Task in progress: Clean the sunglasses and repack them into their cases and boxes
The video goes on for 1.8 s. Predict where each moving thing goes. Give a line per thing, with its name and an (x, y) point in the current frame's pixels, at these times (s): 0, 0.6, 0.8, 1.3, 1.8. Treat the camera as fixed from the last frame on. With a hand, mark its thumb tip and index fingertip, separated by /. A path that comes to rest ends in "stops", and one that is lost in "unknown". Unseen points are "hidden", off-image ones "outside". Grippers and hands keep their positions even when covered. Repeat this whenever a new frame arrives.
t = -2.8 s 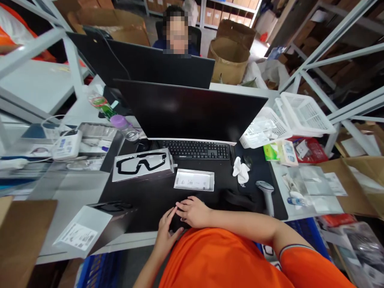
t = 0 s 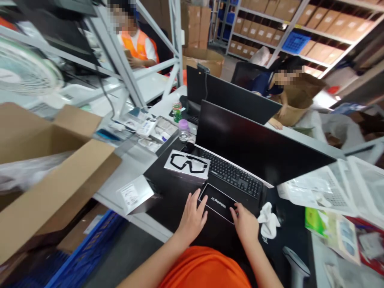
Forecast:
black sunglasses case: (218, 202) (217, 201) (218, 207) (219, 220) (236, 229)
open inner box tray: (217, 203) (215, 203) (215, 209) (213, 220) (231, 227)
sunglasses box sleeve with barcode label: (139, 195) (139, 195) (139, 195) (141, 194) (164, 221)
left hand: (202, 209)/(206, 196) (187, 223)/(188, 208) (177, 214)/(177, 196) (149, 198)/(141, 176) (149, 238)/(147, 201)
right hand: (232, 208)/(234, 204) (225, 216)/(226, 193) (228, 221)/(227, 200) (230, 238)/(228, 208) (246, 254)/(244, 215)

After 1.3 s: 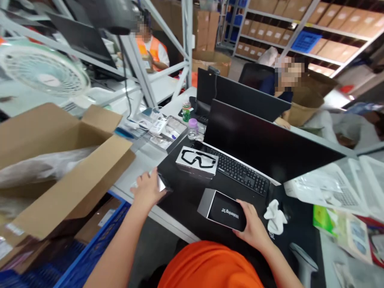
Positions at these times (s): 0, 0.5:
black sunglasses case: (227, 211) (244, 220)
open inner box tray: (222, 210) (241, 217)
sunglasses box sleeve with barcode label: (156, 185) (176, 210)
left hand: (164, 188)/(156, 168) (165, 222)/(162, 190)
right hand: (238, 229)/(236, 201) (253, 243)/(252, 208)

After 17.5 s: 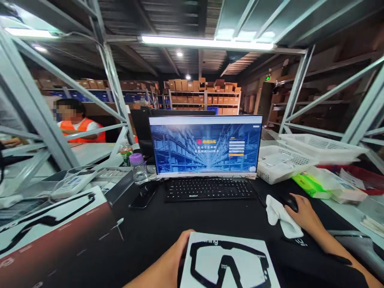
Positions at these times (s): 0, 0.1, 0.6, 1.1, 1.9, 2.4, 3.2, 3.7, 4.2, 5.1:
right hand: (287, 204)/(288, 194) (287, 203)/(288, 194) (256, 188)/(251, 184) (215, 193)/(215, 182) (212, 188)/(214, 179) (212, 192)/(212, 182) (206, 195)/(207, 187) (208, 197)/(208, 186) (210, 197)/(210, 184) (210, 195)/(209, 182)

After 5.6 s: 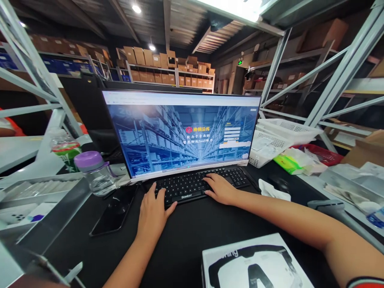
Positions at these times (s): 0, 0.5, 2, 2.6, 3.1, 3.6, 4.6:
right hand: (206, 192)/(203, 179) (203, 191)/(202, 178) (207, 187)/(208, 173) (206, 192)/(204, 181) (207, 194)/(203, 181) (206, 194)/(203, 180) (186, 197)/(184, 182)

